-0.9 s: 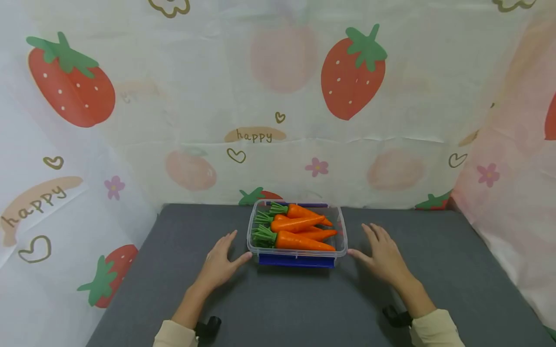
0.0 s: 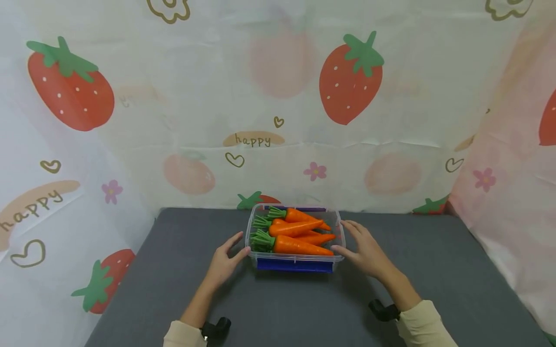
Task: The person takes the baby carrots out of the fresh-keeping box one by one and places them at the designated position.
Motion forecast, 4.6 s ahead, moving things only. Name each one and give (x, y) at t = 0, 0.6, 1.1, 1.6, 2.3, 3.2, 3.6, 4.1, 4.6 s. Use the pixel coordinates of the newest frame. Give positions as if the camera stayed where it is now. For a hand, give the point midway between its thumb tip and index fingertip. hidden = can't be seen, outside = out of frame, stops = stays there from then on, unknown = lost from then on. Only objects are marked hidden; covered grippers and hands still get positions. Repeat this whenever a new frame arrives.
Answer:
orange carrot with green top: (292, 246) (292, 246) (292, 246) (292, 246) (292, 245) (297, 237) (307, 227) (328, 214) (350, 208)
right hand: (329, 231) (312, 231) (298, 234) (291, 237) (288, 240) (293, 232) (302, 223) (323, 214) (345, 208)

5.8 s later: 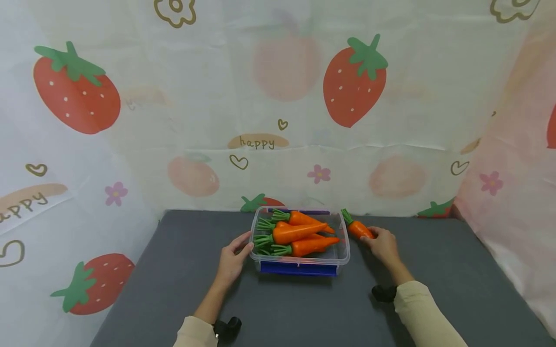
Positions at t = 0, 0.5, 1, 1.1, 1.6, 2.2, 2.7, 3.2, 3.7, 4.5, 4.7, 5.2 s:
orange carrot with green top: (294, 233) (294, 233) (294, 233) (294, 233) (294, 233) (294, 233) (293, 232) (292, 232) (294, 229) (304, 218) (308, 217) (325, 210)
right hand: (355, 229) (355, 231) (351, 216) (346, 214) (313, 211) (290, 221) (282, 227) (282, 229) (284, 226) (296, 215) (300, 213) (316, 208)

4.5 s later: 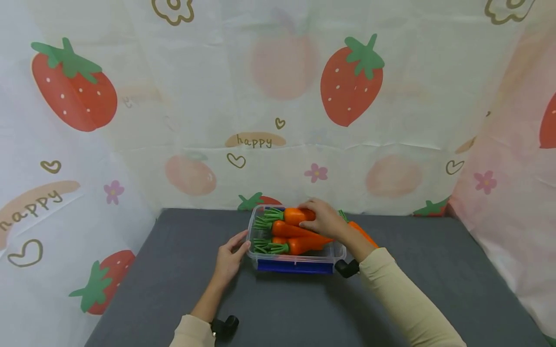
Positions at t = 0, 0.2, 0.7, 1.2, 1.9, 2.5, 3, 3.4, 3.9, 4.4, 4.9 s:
orange carrot with green top: (301, 216) (305, 215) (322, 209) (343, 209) (369, 212) (376, 218) (378, 226) (377, 231) stops
right hand: (293, 214) (297, 212) (313, 207) (333, 208) (359, 210) (366, 213) (366, 222) (366, 227) (366, 228) (365, 219) (349, 214)

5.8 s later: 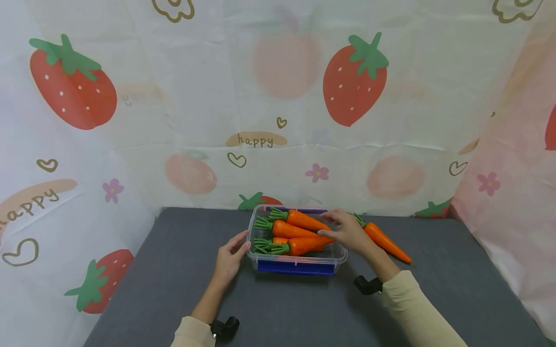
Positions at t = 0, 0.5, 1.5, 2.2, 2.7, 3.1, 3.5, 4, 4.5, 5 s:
orange carrot with green top: (306, 245) (306, 245) (305, 246) (304, 247) (303, 247) (302, 248) (302, 244) (310, 221) (322, 207) (347, 203)
right hand: (313, 222) (300, 229) (290, 239) (291, 242) (292, 242) (291, 243) (291, 237) (299, 217) (312, 203) (335, 199)

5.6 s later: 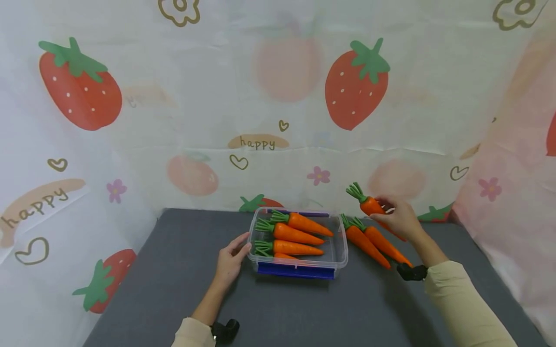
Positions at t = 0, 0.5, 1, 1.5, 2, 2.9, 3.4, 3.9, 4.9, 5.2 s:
orange carrot with green top: (375, 210) (390, 218) (393, 228) (397, 236) (397, 240) (400, 244) stops
right hand: (361, 205) (375, 212) (378, 221) (382, 229) (383, 233) (374, 215) (352, 205) (331, 204) (306, 213) (301, 216)

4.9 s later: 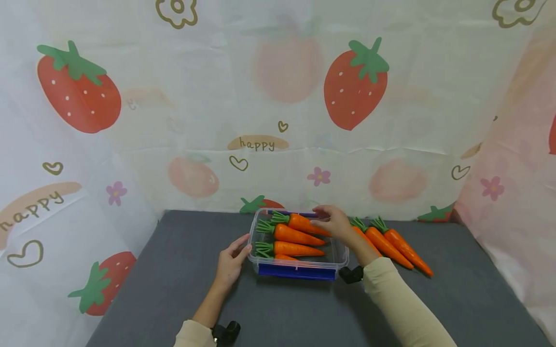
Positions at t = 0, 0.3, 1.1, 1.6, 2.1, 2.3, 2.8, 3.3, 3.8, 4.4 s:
orange carrot with green top: (303, 224) (303, 224) (303, 225) (303, 225) (304, 225) (304, 226) (303, 225) (305, 216) (313, 204) (333, 196)
right hand: (306, 213) (301, 217) (298, 221) (298, 222) (299, 222) (299, 222) (298, 221) (300, 213) (309, 203) (327, 194)

